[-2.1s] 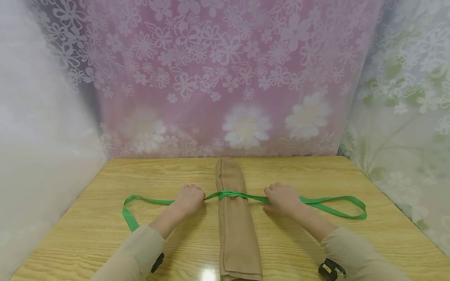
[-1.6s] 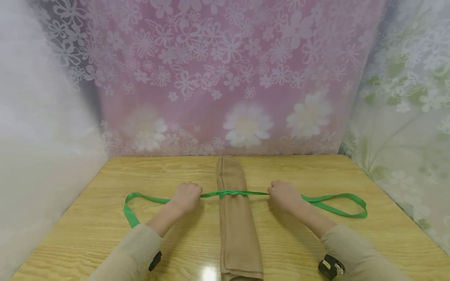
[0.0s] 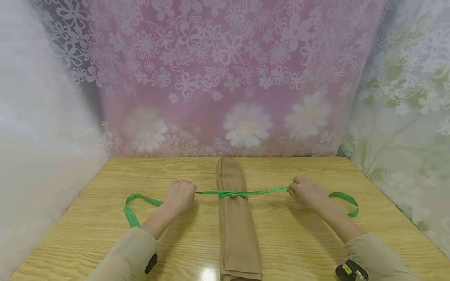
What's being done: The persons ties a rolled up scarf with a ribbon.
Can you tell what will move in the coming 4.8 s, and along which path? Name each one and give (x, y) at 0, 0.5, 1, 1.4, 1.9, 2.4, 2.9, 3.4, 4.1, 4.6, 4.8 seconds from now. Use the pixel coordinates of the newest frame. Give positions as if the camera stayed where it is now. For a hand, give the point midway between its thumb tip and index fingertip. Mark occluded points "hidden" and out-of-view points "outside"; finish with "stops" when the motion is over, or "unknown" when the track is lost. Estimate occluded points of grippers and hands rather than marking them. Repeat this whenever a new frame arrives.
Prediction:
left hand: (194, 194) (191, 193) (198, 184) (203, 178) (203, 174) (207, 168) (210, 166) (215, 165) (224, 167) (230, 168) (232, 167)
right hand: (294, 191) (300, 193) (296, 189) (291, 178) (290, 175) (286, 170) (280, 160) (270, 160) (257, 167) (250, 170) (246, 170)

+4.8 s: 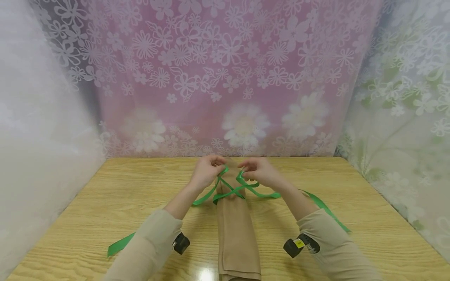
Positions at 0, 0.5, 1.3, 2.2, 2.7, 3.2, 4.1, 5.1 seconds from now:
green satin ribbon: (233, 190) (235, 189) (237, 183) (240, 180) stops
left hand: (231, 167) (237, 164) (244, 157) (245, 151) stops
right hand: (245, 170) (239, 168) (241, 160) (246, 151) (248, 155) (252, 160) (246, 166) (248, 162)

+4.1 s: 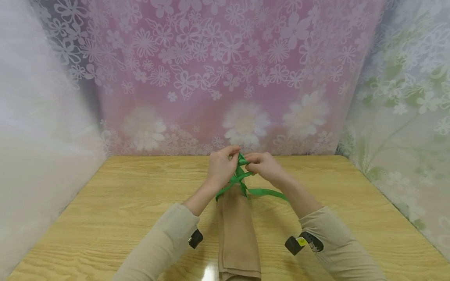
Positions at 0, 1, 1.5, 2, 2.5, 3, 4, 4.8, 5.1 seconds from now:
right hand: (246, 165) (248, 161) (251, 161) (252, 161) (251, 160) (249, 159) (246, 169) (247, 156) (249, 157)

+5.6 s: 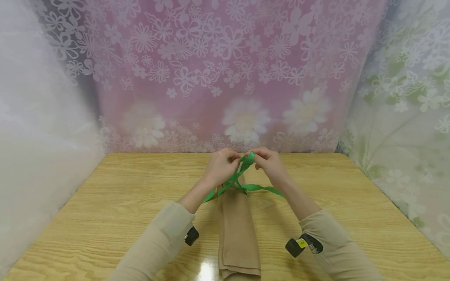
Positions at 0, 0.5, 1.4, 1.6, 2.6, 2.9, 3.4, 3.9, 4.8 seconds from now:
left hand: (244, 160) (241, 162) (239, 164) (238, 164) (227, 168) (214, 167) (200, 165) (187, 163) (153, 162)
right hand: (251, 156) (258, 158) (271, 166) (276, 167) (306, 174) (310, 173) (314, 173) (319, 172) (326, 173)

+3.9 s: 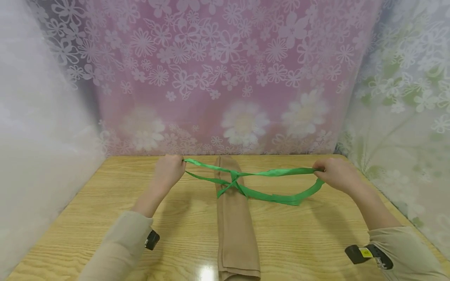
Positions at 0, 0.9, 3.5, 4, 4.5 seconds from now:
green satin ribbon: (234, 183) (234, 184) (232, 191) stops
left hand: (186, 165) (152, 164) (127, 192) (129, 192) (151, 191)
right hand: (316, 172) (324, 174) (354, 189) unknown

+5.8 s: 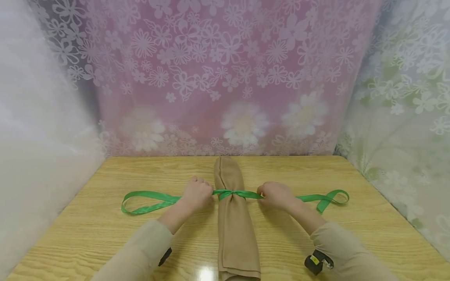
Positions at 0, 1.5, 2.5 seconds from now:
left hand: (215, 198) (204, 194) (203, 194)
right hand: (263, 201) (275, 192) (278, 190)

